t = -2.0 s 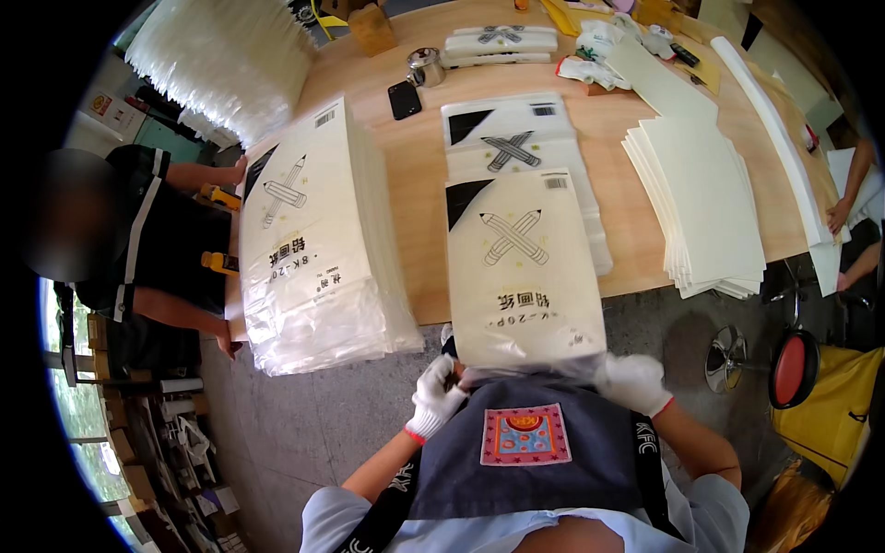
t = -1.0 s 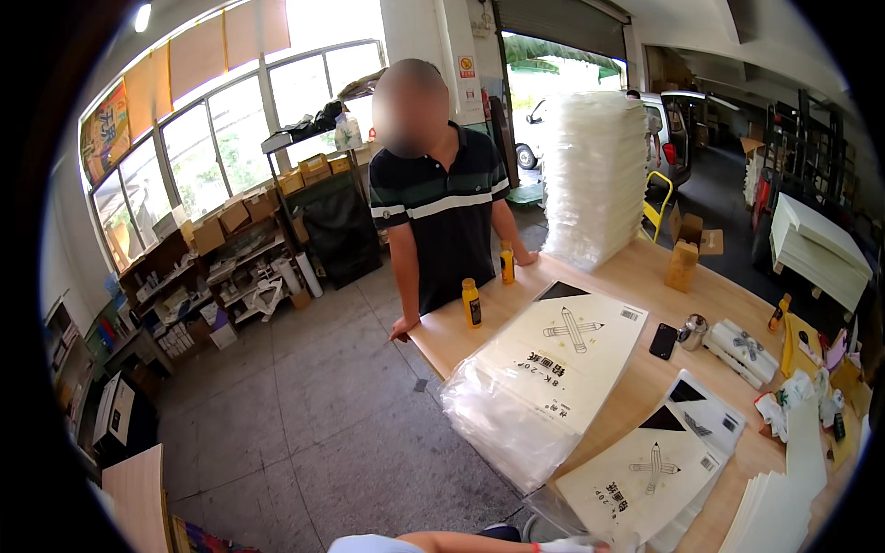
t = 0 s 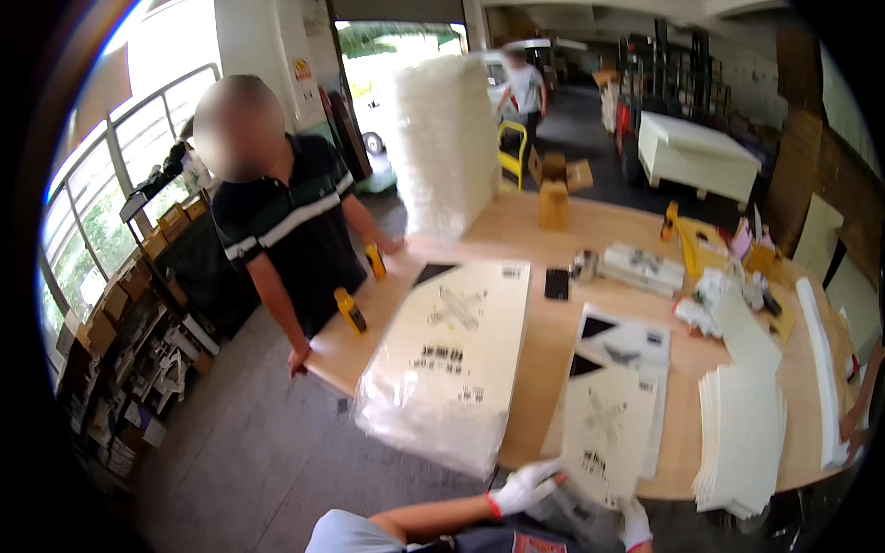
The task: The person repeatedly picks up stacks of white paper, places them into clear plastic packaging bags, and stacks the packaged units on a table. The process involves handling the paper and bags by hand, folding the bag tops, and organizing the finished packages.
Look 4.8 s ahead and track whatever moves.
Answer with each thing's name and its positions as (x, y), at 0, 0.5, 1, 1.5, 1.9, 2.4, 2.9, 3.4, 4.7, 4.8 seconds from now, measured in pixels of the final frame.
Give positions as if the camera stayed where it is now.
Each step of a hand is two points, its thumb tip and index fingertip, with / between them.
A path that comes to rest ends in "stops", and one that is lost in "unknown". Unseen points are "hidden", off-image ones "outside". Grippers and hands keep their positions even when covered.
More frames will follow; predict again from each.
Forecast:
paper pack in printed clear bag: (606, 433) (445, 318) (448, 334) stops
printed clear plastic bag: (622, 354) (622, 354) (622, 354) (622, 354) (622, 354) (622, 354) (652, 401) (659, 399) (680, 418) (669, 403)
stack of white paper: hidden hidden hidden hidden (742, 437) (742, 437) (742, 437) (742, 437) (725, 447) (707, 455)
left hand: (561, 481)/(563, 467) (354, 367)/(355, 373) (394, 380)/(389, 362) (405, 406)/(378, 390) (508, 476)/(510, 472) (572, 450)/(567, 425) (619, 439)/(613, 435) (632, 360)/(631, 361) (681, 462)/(686, 464) (669, 463)/(673, 459)
right hand: (621, 497)/(614, 491) (505, 384)/(509, 396) (493, 397)/(525, 366) (458, 459)/(451, 437) (512, 493)/(515, 489) (553, 522)/(557, 521) (577, 513)/(577, 510) (646, 433)/(645, 439) (675, 510)/(684, 505) (675, 514)/(686, 502)

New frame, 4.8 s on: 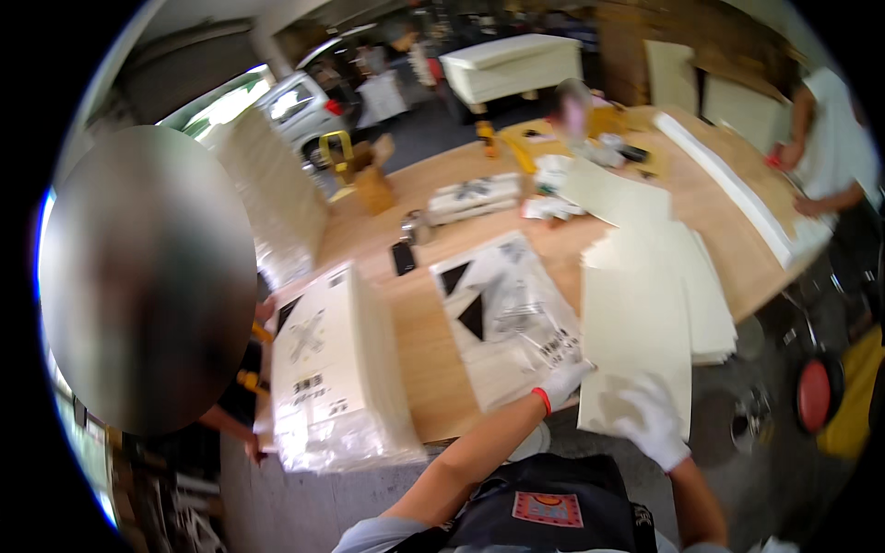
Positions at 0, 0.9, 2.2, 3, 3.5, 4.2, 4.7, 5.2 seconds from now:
printed clear plastic bag: (519, 318) (442, 330) (513, 352) (506, 376) (501, 373) (304, 348) (321, 362) (319, 360)
stack of white paper: (636, 332) (554, 352) (528, 387) (505, 373) (500, 368) (303, 349) (321, 363) (319, 360)
left hand: (598, 360)/(604, 353) (480, 328)/(477, 294) (474, 421)/(472, 417) (448, 438)/(444, 439) (470, 443)/(463, 436) (251, 418)/(260, 417) (298, 435)/(286, 426) (503, 433)/(504, 426)
right hand: (628, 410)/(633, 392) (607, 387)/(604, 375) (594, 390)/(604, 383) (568, 411)/(555, 415) (569, 447)/(567, 447) (381, 381)/(389, 393) (364, 403)/(362, 366) (535, 451)/(536, 447)

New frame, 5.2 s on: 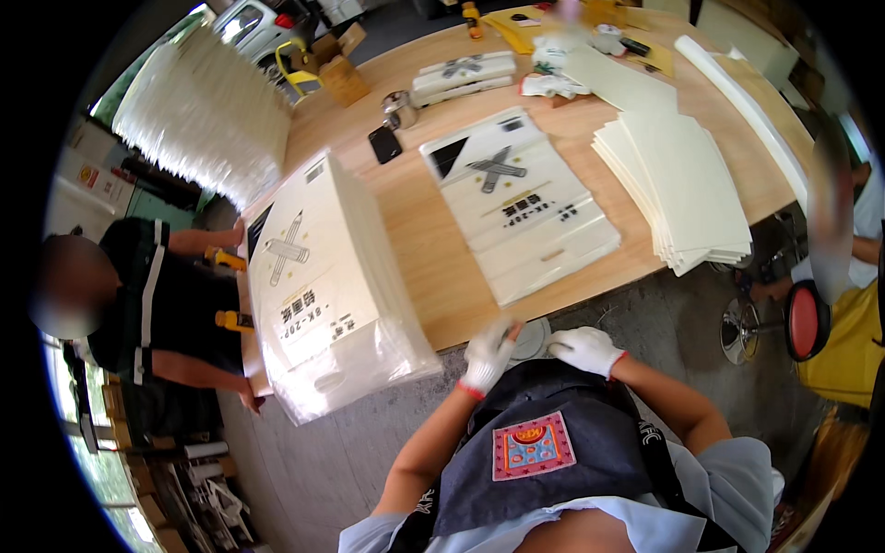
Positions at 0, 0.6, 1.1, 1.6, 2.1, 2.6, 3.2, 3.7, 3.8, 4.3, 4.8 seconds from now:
printed clear plastic bag: (519, 200) (518, 207) (524, 210) (569, 261) (561, 219) (526, 212) (527, 199) (535, 205) (528, 202) (510, 243) (521, 258)
stack of white paper: (684, 182) (684, 182) (684, 182) (684, 182) (693, 177) (639, 255) (582, 246) (558, 229) (553, 225) (526, 276) (519, 256)
left hand: (516, 332)/(516, 324) (536, 250)/(536, 252) (487, 179)/(480, 167) (626, 345)/(645, 335) (615, 260)/(622, 252) (593, 258)/(596, 245) (508, 191)/(508, 163) (611, 286)/(628, 272) (618, 285)/(633, 266) (491, 331)/(485, 327) (505, 354)/(497, 346)
right hand: (552, 349)/(551, 344) (582, 325)/(574, 323) (574, 259)/(582, 268) (594, 314)/(585, 293) (668, 246)/(676, 242) (686, 280)/(673, 273) (643, 299)/(654, 291) (572, 252)/(571, 239) (562, 266)/(561, 246) (610, 284)/(619, 288) (622, 319)/(636, 325)

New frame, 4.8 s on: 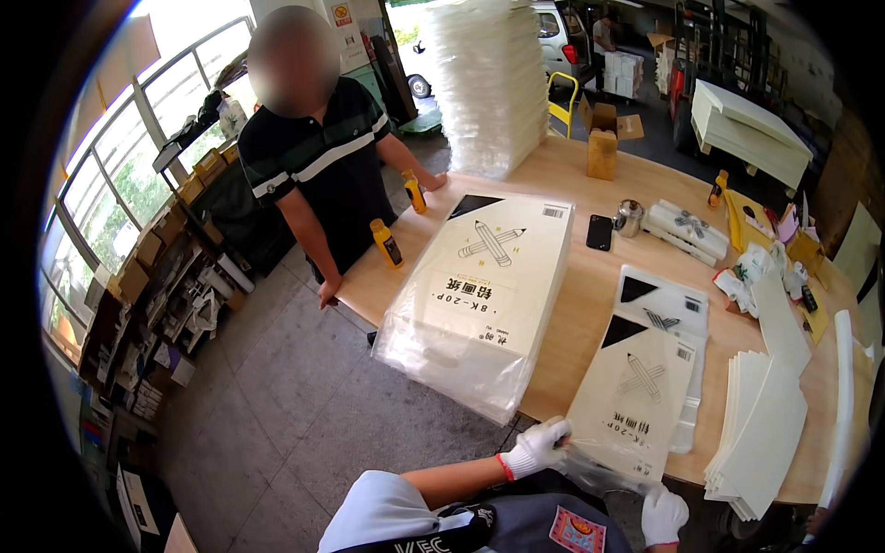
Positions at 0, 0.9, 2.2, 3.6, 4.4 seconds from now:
printed clear plastic bag: (632, 401) (501, 236) (490, 261) stops
stack of white paper: (632, 398) (503, 236) (490, 261) stops
printed clear plastic bag: (664, 318) (664, 318) (656, 371) (646, 359) (621, 370)
stack of white paper: (765, 435) (765, 435) (765, 435) (680, 458) (644, 441)
left hand: (558, 452)/(561, 442) (387, 270)/(399, 283) (672, 345)/(678, 345) (665, 437)/(667, 437) (634, 458)/(658, 430)
right hand: (644, 500)/(648, 511) (543, 338)/(535, 349) (659, 398)/(646, 407) (704, 507)/(706, 500) (657, 468)/(663, 466)

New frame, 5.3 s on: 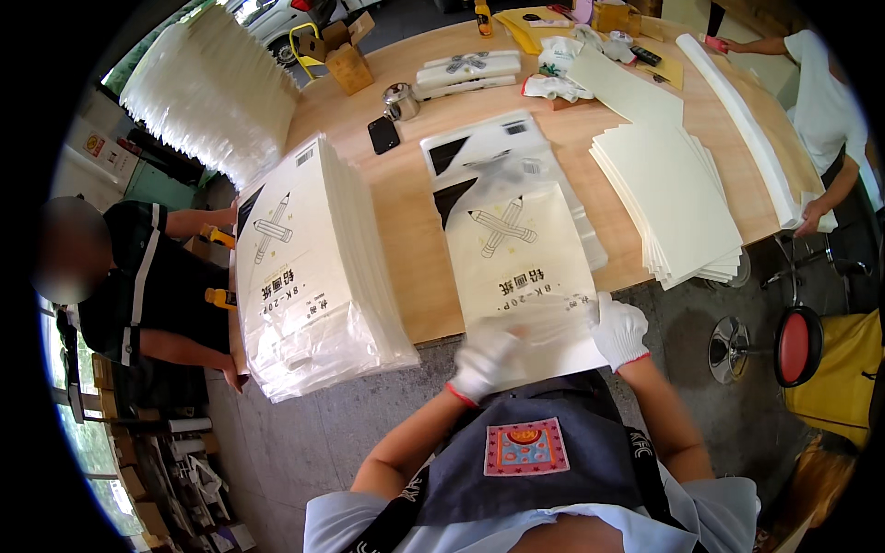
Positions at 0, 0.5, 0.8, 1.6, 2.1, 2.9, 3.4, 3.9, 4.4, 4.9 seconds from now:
printed clear plastic bag: (514, 256) (524, 270) (513, 257) (493, 247) (279, 255) (284, 248) stops
stack of white paper: (523, 283) (524, 267) (511, 252) (492, 248) (277, 256) (284, 248) stops
printed clear plastic bag: (498, 159) (498, 159) (498, 159) (498, 159) (498, 159) (511, 203) (527, 201) (530, 200) (519, 229) (530, 220)
left hand: (514, 344)/(515, 341) (486, 364)/(476, 363) (465, 347)/(462, 342) (479, 299)/(467, 303) (248, 337)/(249, 348) (531, 263)/(521, 256) (520, 224)/(520, 224) (589, 247)/(601, 232) (557, 265)/(560, 256) (603, 263)/(609, 252)
right hand: (592, 308)/(604, 307) (594, 342)/(607, 356) (600, 316)/(592, 325) (567, 313)/(553, 308) (336, 261)/(368, 264) (540, 365)/(547, 356) (540, 225)/(531, 239) (557, 230)/(568, 212) (581, 294)/(581, 277) (673, 274)/(679, 263)

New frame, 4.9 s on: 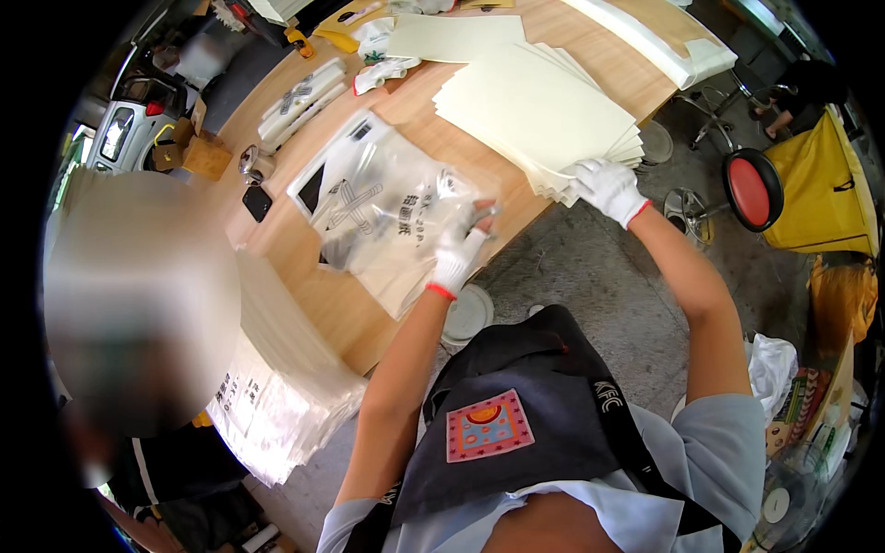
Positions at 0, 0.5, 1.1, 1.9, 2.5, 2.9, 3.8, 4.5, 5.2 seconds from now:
printed clear plastic bag: (401, 214) (377, 217) (345, 231) (369, 246) (428, 290) (417, 260) (231, 349) (217, 363) (217, 363)
stack of white paper: (539, 113) (508, 211) (434, 236) (416, 263) (425, 281) (412, 252) (231, 349) (217, 363) (217, 363)
printed clear plastic bag: (346, 166) (346, 166) (346, 166) (346, 166) (346, 166) (346, 166) (346, 166) (367, 212) (370, 224)
left hand: (487, 217)/(490, 202) (475, 242)/(467, 216) (302, 220)/(306, 191) (445, 281)/(450, 271) (442, 399)/(433, 405) (426, 394)/(422, 392) (274, 456)/(275, 450) (423, 245)/(423, 244) (340, 211)/(336, 201)
right hand: (572, 187)/(574, 173) (569, 219)/(555, 210) (516, 255)/(522, 243) (461, 303)/(452, 280) (539, 333)/(545, 325) (557, 300)/(567, 302) (316, 382)/(332, 368) (504, 315)/(511, 316) (450, 228)/(462, 231)

